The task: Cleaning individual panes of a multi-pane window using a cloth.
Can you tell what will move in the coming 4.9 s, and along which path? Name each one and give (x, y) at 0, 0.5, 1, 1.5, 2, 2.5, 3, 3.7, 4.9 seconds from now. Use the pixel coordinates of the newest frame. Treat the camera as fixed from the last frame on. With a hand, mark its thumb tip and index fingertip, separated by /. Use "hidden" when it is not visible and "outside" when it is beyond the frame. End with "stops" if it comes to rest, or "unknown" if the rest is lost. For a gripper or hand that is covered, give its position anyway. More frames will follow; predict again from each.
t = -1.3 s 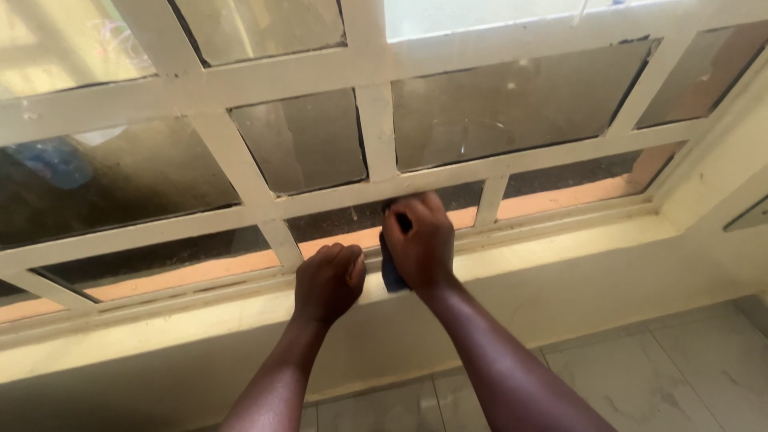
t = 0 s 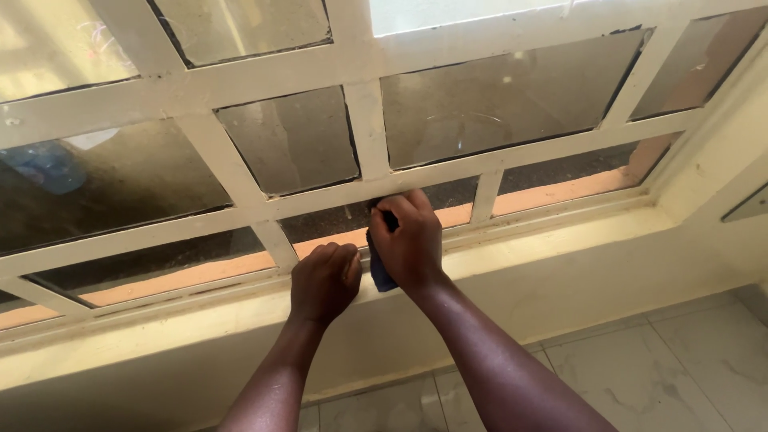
dark navy cloth: (380, 258) (384, 261) (397, 263) (413, 276) (407, 290) (390, 296) (391, 298) (392, 297) (414, 284)
left hand: (357, 257)/(352, 257) (357, 256)/(352, 257) (357, 255)/(352, 257) (356, 256)/(352, 258) (389, 244)/(386, 244) (376, 243)/(387, 257) (372, 242)/(384, 255) (377, 259)/(388, 247) (329, 232)/(329, 242)
right hand: (377, 213)/(382, 208) (379, 221)/(384, 216) (397, 219)/(402, 216) (414, 230)/(419, 231) (405, 251)/(411, 244) (397, 266)/(395, 258) (405, 271)/(406, 274) (419, 258)/(398, 261) (437, 243)/(419, 239)

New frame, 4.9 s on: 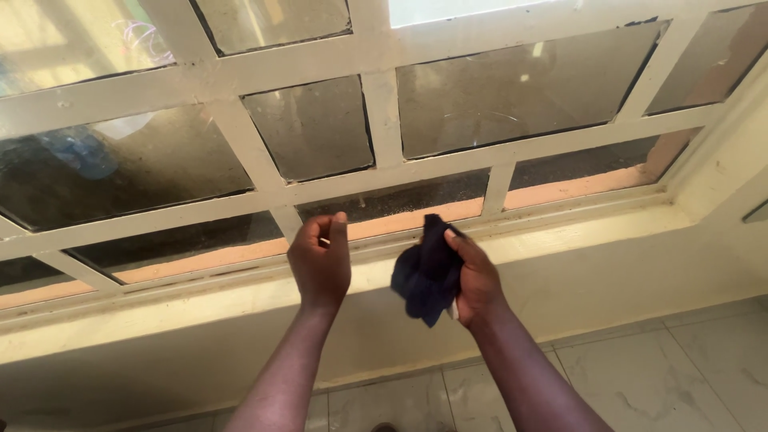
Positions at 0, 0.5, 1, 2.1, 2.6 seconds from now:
dark navy cloth: (427, 272) (453, 250) (444, 247) stops
left hand: (346, 218)/(346, 229) (316, 223)/(271, 201) (315, 230)/(268, 204) (321, 234)/(277, 207) (321, 233)/(277, 207)
right hand: (452, 233)/(433, 229) (472, 215)/(478, 214) (458, 210)/(470, 209) (466, 211)/(474, 210) (469, 211)/(476, 211)

